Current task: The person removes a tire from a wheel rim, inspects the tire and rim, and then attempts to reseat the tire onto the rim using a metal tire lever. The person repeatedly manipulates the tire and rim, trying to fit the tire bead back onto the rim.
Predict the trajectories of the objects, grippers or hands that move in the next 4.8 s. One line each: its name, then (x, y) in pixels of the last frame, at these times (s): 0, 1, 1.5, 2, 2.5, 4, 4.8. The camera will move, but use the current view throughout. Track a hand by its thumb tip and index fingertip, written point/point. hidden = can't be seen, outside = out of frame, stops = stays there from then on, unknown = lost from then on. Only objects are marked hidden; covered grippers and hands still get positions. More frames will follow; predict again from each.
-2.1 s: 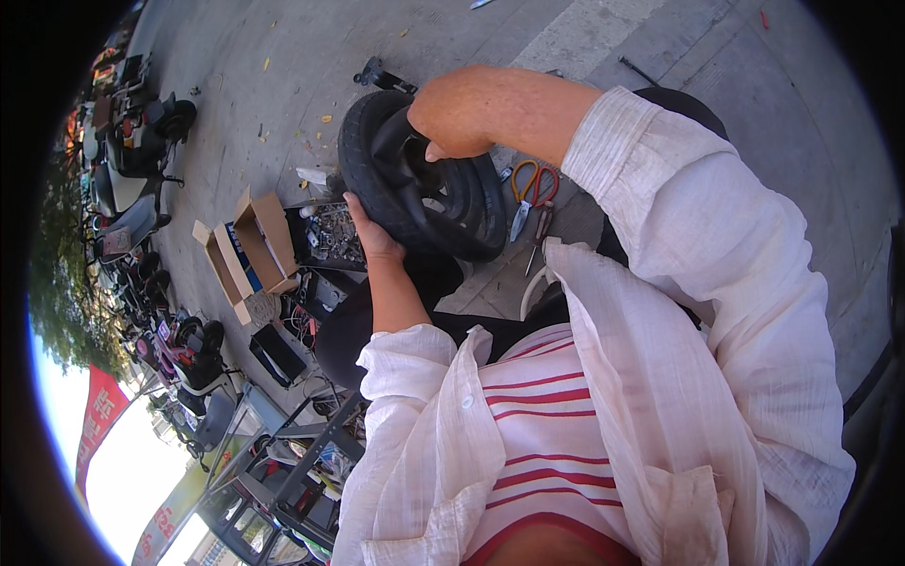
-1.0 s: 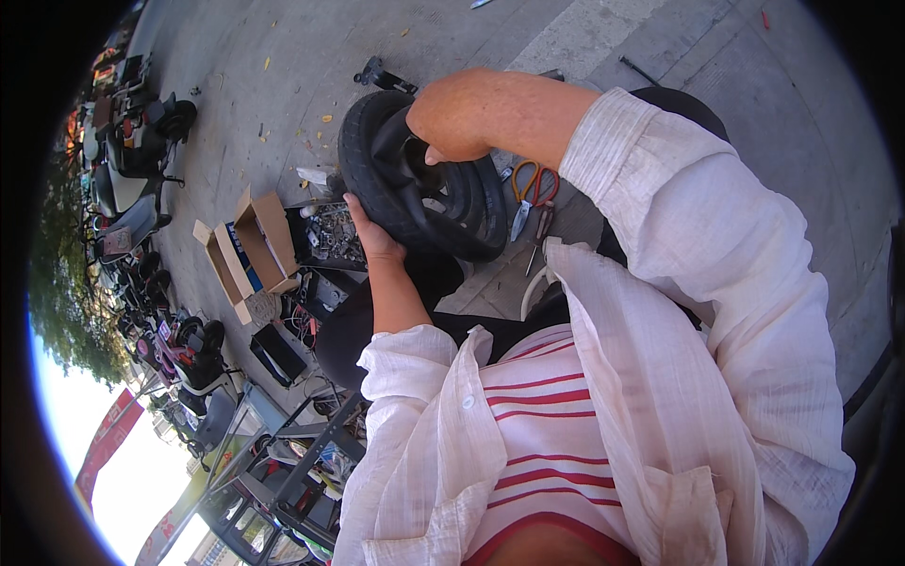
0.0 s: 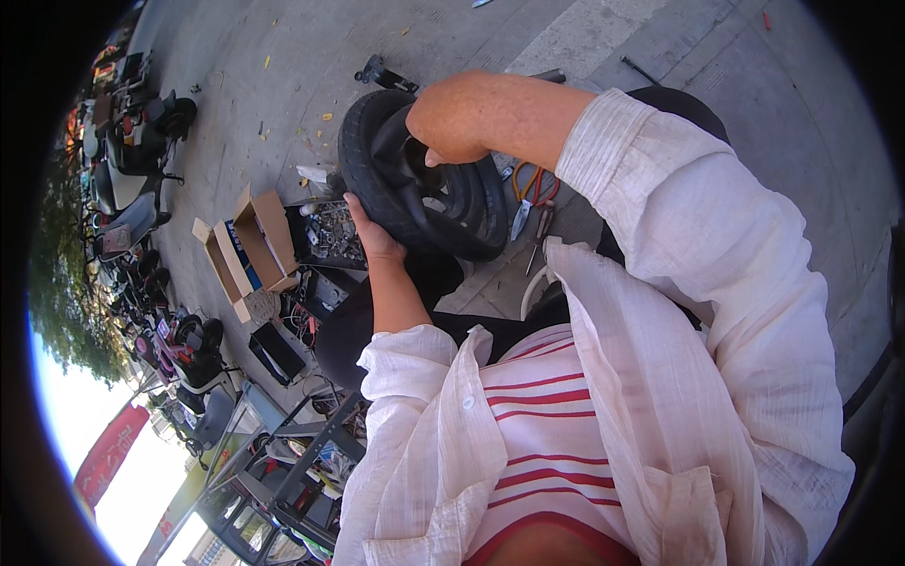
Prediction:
left hand: (344, 195)/(377, 173) (346, 196)/(380, 172) (353, 192)/(382, 172) (354, 201)/(370, 195) (350, 198)/(363, 191) (355, 203)/(372, 198) (338, 240)/(351, 220)
right hand: (437, 159)/(450, 139) (443, 167)/(440, 139) (458, 281)/(467, 261) (465, 274)/(476, 254) (467, 246)/(456, 212) (475, 209)/(458, 196) (472, 209)/(470, 205)

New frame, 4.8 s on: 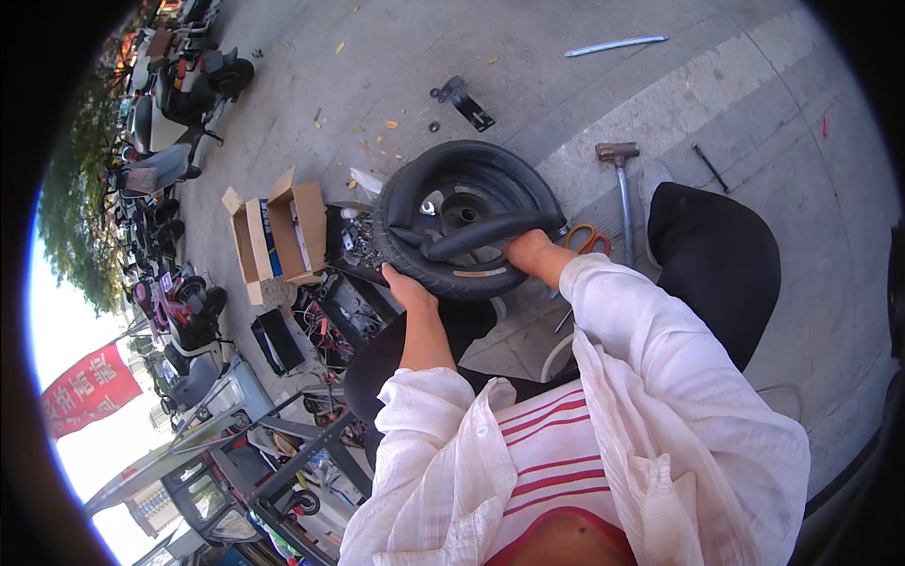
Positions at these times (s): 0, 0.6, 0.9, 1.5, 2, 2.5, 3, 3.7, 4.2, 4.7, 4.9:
black scooter wheel with tire and inner tube: (465, 219) (507, 236) (519, 222) (522, 213) (521, 212) (524, 212) (535, 214) (547, 221) (552, 217) (542, 223) (544, 223)
left hand: (385, 260)/(401, 243) (421, 232)/(447, 221) (464, 223)/(486, 214) (469, 212)/(479, 203) (462, 214)/(479, 204) (468, 213)/(486, 204) (489, 218)/(498, 209) (517, 219)/(514, 227) (519, 219)/(515, 226) (506, 222)/(505, 221) (507, 222)/(504, 222)
right hand: (522, 260)/(520, 255) (539, 329)/(542, 293) (538, 316)/(545, 277) (543, 312)/(549, 273) (531, 267)/(536, 265) (523, 205)/(508, 235) (533, 179)/(522, 208) (560, 180)/(548, 208) (562, 179)/(562, 200) (558, 212)/(578, 196) (559, 207)/(567, 209)

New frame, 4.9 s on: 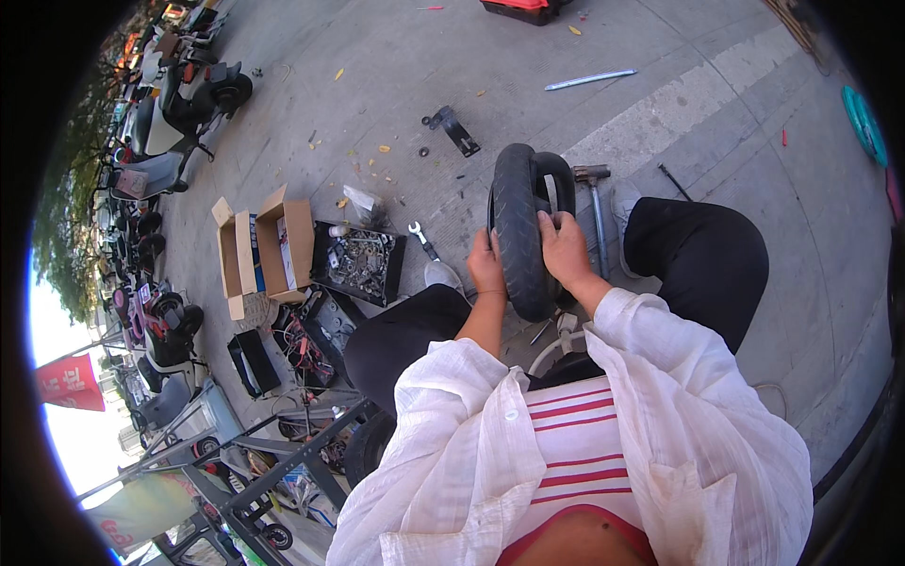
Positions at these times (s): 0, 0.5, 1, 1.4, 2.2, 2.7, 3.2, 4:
left hand: (493, 231)/(490, 232) (486, 236)/(486, 238) (481, 234)/(480, 236) (484, 235)/(482, 241) (492, 240)/(489, 234) (501, 244)/(497, 240) (502, 247)/(497, 239) (504, 253)/(490, 246)
right hand: (541, 213)/(548, 217) (537, 204)/(523, 237) (517, 223)/(527, 221) (525, 218)/(514, 233) (523, 217)/(539, 225) (524, 194)/(527, 211) (527, 196)/(523, 207) (555, 193)/(529, 213)

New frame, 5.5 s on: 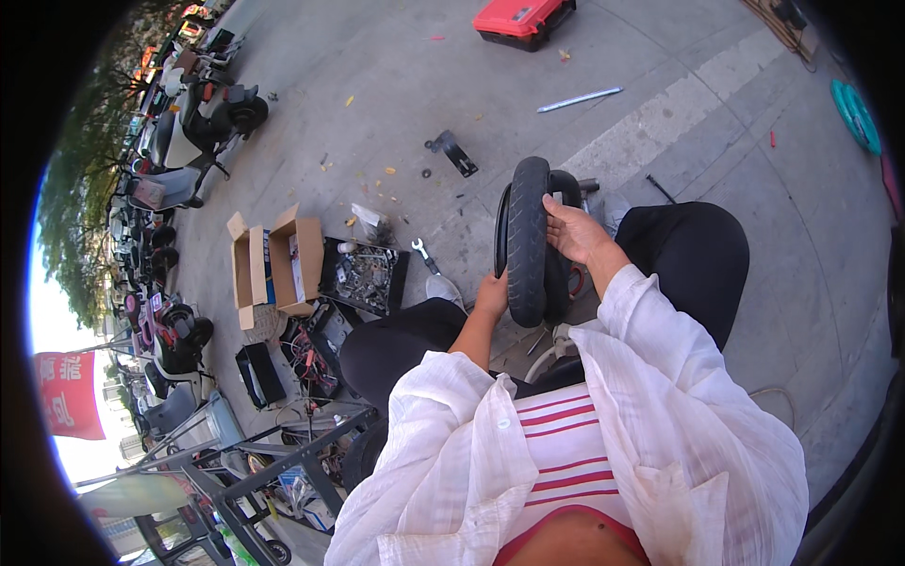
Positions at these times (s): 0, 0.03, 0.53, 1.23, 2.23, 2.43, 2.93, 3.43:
black scooter wheel with tire and inner tube: (530, 242) (530, 242) (520, 267) (502, 256) (517, 246) (516, 243) (516, 247) (497, 247)
left hand: (507, 264)/(514, 273) (508, 264)/(516, 275) (491, 271)/(499, 284) (465, 257)/(476, 257) (495, 231)/(494, 247) (496, 226)/(495, 241) (494, 232)/(497, 249) (472, 241)/(469, 259)
right hand: (546, 197)/(538, 207) (545, 198)/(538, 207) (527, 197)/(517, 209) (524, 268)/(533, 261) (536, 247)/(518, 265) (538, 235)/(514, 259) (531, 259)/(518, 270) (515, 268)/(505, 281)

